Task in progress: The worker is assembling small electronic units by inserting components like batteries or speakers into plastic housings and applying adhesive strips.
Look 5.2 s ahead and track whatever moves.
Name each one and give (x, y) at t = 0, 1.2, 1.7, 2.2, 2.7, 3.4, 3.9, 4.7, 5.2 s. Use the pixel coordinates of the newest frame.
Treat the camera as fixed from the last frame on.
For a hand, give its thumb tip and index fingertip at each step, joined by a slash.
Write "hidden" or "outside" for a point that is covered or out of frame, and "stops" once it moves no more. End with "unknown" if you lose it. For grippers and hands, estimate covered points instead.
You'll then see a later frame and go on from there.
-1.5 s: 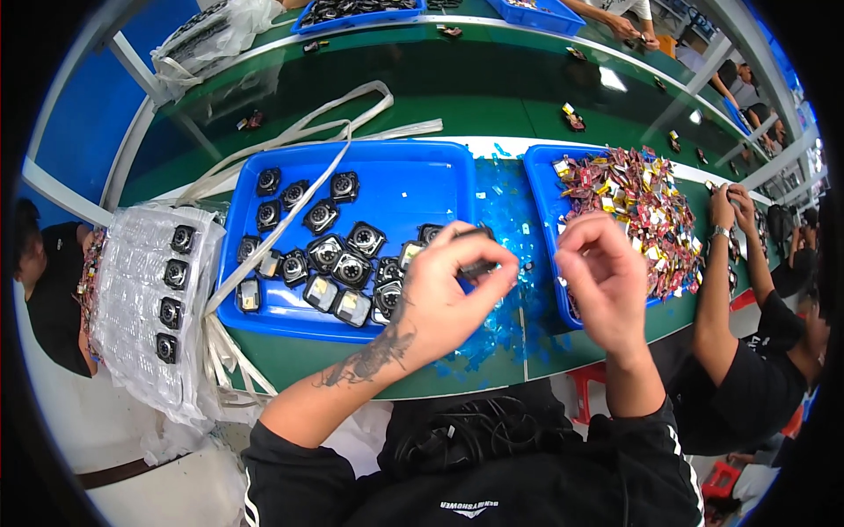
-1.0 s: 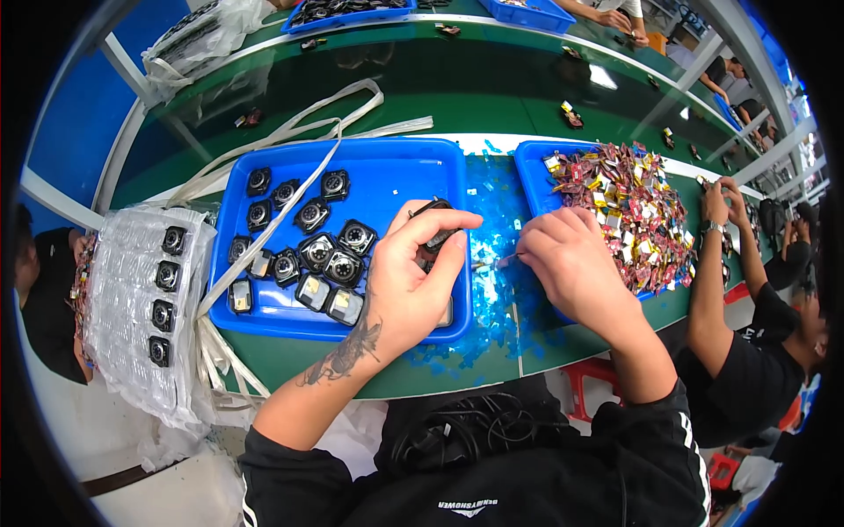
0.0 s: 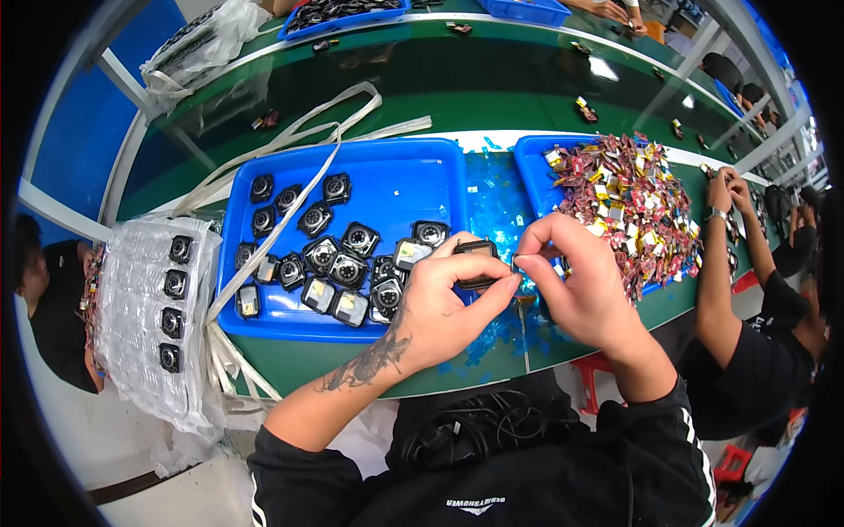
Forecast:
black plastic watch housing: (475, 258) (469, 244) (494, 238) (512, 245) (506, 219) (513, 263) (513, 260) (460, 131) (534, 94)
red circuit board with battery and speaker: (522, 287) (496, 265) (507, 284) (525, 278) (526, 250) (526, 273) (517, 268) (453, 138) (530, 89)
black plastic watch housing: (336, 187) (336, 187) (336, 187) (336, 187) (336, 187) (336, 187) (336, 187) (336, 187) (378, 200)
left hand: (509, 287)/(507, 280) (464, 249)/(468, 205) (484, 270)/(490, 215) (484, 276)/(493, 224) (465, 246)/(461, 187) (501, 292)/(507, 276) (500, 287)/(506, 240) (375, 197)/(373, 156) (353, 203)/(335, 166)
right hand: (519, 264)/(525, 256) (506, 255)/(503, 241) (503, 261)/(505, 251) (505, 268)/(516, 260) (519, 276)/(530, 237) (535, 279)/(533, 274) (514, 274)/(537, 259) (493, 131)/(488, 87) (529, 84)/(536, 69)

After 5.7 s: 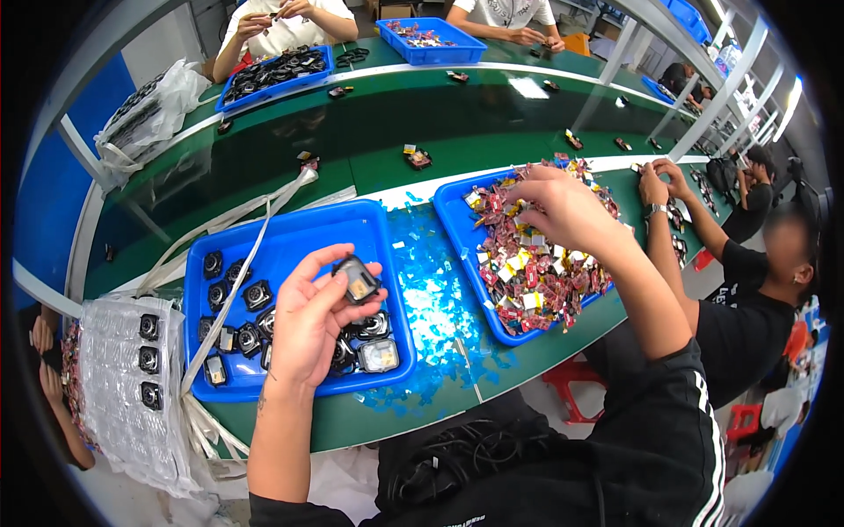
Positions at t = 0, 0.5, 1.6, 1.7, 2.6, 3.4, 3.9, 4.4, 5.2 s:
black plastic watch housing: (356, 279) (356, 286) (391, 305) (394, 309) (398, 316) (366, 307) (383, 324) (392, 306) (428, 298)
red circuit board with battery and speaker: hidden hidden (433, 322) (436, 319) (445, 334) (412, 319) (405, 313) (426, 314) (436, 333)
left hand: (345, 272)/(350, 246) (362, 290)/(364, 257) (431, 339)/(430, 321) (428, 347)/(428, 334) (438, 347)/(431, 336) (411, 319)/(407, 303) (377, 315)/(388, 287) (386, 313)/(391, 292) (418, 328)/(418, 289)
right hand: (525, 219)/(519, 204) (541, 229)/(546, 221) (441, 332)/(440, 316) (437, 334)/(436, 318) (449, 330)/(449, 327) (451, 302)/(451, 293) (441, 316)/(432, 308) (448, 327)/(435, 314) (436, 319)/(438, 310)

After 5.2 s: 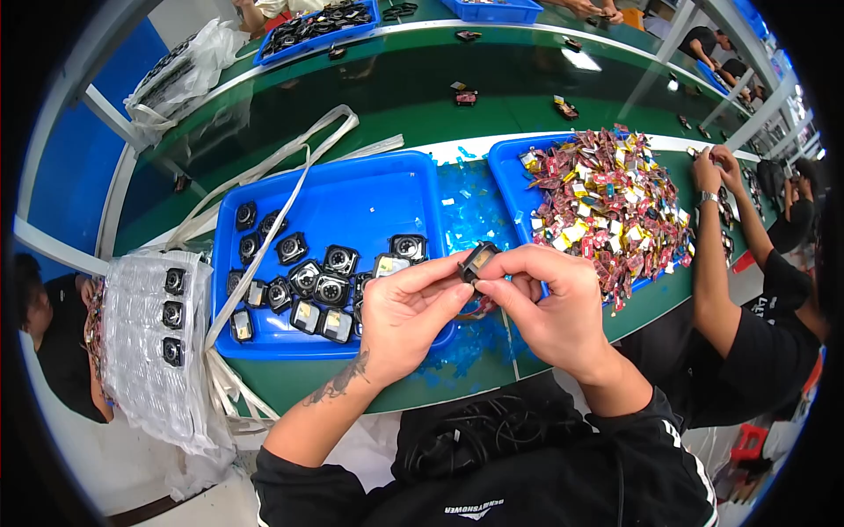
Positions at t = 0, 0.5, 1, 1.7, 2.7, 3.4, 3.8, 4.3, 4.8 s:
black plastic watch housing: (480, 262) (473, 262) (481, 266) (458, 252) (470, 276) (473, 270) (477, 272) (460, 265) (454, 109)
red circuit board with battery and speaker: (484, 302) (480, 301) (480, 302) (477, 284) (484, 279) (493, 274) (491, 274) (473, 263) (450, 102)
left hand: (465, 294)/(468, 251) (461, 294)/(464, 250) (461, 296)/(465, 254) (448, 276)/(445, 237) (475, 302)/(479, 272) (474, 304)/(476, 253) (474, 300)/(474, 250) (468, 287)/(459, 245) (345, 269)/(344, 236)
right hand: (485, 286)/(489, 276) (482, 281)/(484, 271) (481, 276)/(514, 266) (491, 298)/(495, 272) (492, 294)/(508, 270) (500, 287)/(532, 280) (496, 284)/(530, 288) (479, 278)/(491, 236) (447, 116)/(458, 100)

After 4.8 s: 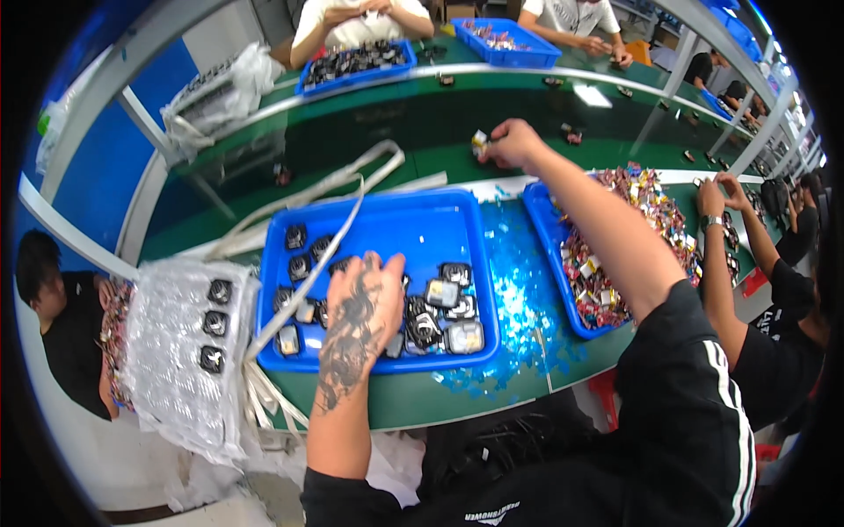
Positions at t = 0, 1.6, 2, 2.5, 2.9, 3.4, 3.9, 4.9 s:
black plastic watch housing: (485, 152) (540, 161) stops
red circuit board with battery and speaker: (481, 145) (540, 157) stops
black plastic watch housing: hidden (456, 277) (488, 289) (497, 299) (496, 299) (484, 291) (484, 294) (507, 306)
red circuit board with battery and speaker: hidden (630, 243) (521, 323) (506, 329) (503, 330) (494, 314) (508, 310) (529, 327)
left hand: (389, 294)/(390, 264) (485, 296)/(491, 277) (519, 317)/(525, 303) (525, 339)/(526, 321) (521, 333)/(522, 317) (508, 313)/(512, 304) (509, 320)/(509, 312) (523, 337)/(527, 337)
right hand: (479, 158)/(488, 143) (627, 233)/(639, 227) (527, 315)/(536, 304) (530, 312)/(531, 307) (530, 316)/(536, 305) (535, 306)/(544, 299) (539, 309)/(533, 289) (546, 302)/(544, 295)

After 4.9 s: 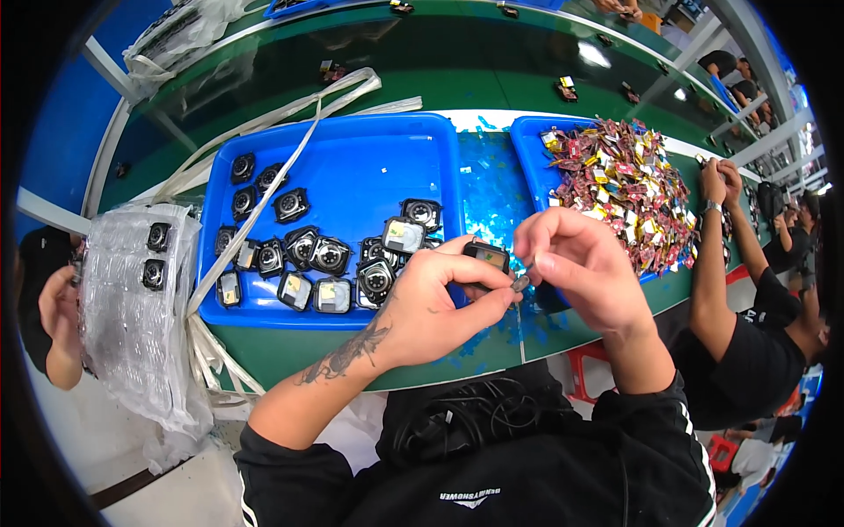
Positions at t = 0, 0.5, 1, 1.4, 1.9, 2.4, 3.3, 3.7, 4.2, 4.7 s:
black plastic watch housing: (487, 258) (473, 247) (474, 244) (466, 242) (464, 240) (465, 238) (466, 241) (466, 240) (453, 229) (461, 233)
red circuit board with battery and speaker: (512, 289) (506, 286) (507, 288) (506, 275) (503, 271) (505, 269) (493, 297) (489, 298) (502, 258) (498, 280)
left hand: (503, 298)/(507, 298) (505, 276)/(509, 279) (505, 281)/(509, 281) (501, 276)/(504, 272) (495, 270)/(502, 257) (500, 272)/(504, 255) (497, 277)/(504, 265) (496, 278)/(502, 273) (492, 261)/(500, 236) (499, 281)/(507, 235)
right hand: (537, 260)/(535, 252) (526, 272)/(531, 258) (537, 268)/(544, 255) (520, 271)/(529, 255) (523, 266)/(530, 252) (518, 267)/(525, 256) (511, 274)/(518, 260) (530, 251)/(533, 244) (516, 253)/(505, 221) (505, 279)/(495, 252)

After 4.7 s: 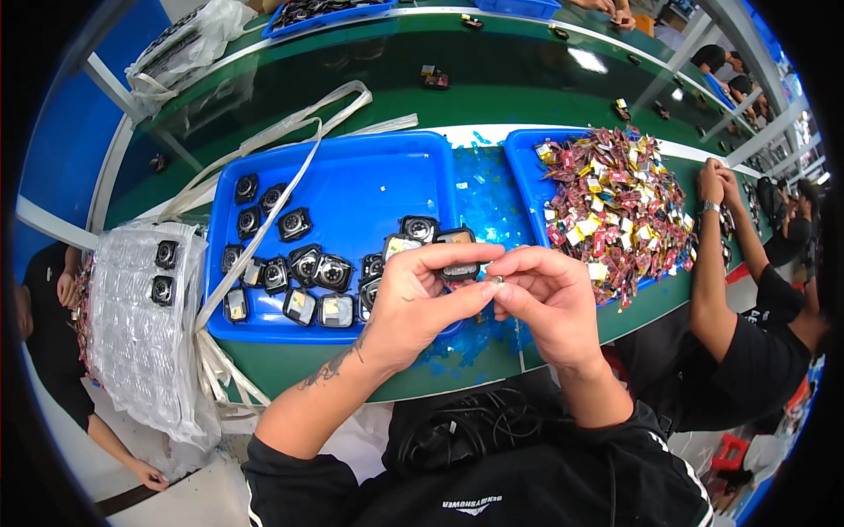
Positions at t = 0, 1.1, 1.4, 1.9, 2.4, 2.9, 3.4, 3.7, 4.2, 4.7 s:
black plastic watch housing: (456, 248) (476, 243) (480, 244) (486, 251) (485, 242) (469, 234) (478, 262) (472, 245) (464, 251) (474, 256)
red circuit board with battery and speaker: (493, 292) (491, 285) (493, 288) (498, 294) (491, 288) (496, 266) (501, 279) (500, 271) (502, 289) (513, 281)
left hand: (494, 293)/(501, 248) (474, 277)/(478, 213) (475, 277)/(480, 220) (481, 285)/(487, 228) (473, 268)/(474, 212) (472, 269)/(493, 239) (492, 297)/(499, 279) (494, 284)/(497, 241) (482, 275)/(491, 277) (486, 286)/(498, 265)
right hand: (500, 291)/(489, 265) (494, 261)/(495, 247) (492, 260)/(493, 250) (495, 268)/(499, 260) (483, 251)/(508, 218) (511, 269)/(512, 256) (514, 290)/(518, 264) (530, 271)/(538, 247) (532, 293)/(549, 270) (517, 282)/(518, 270)

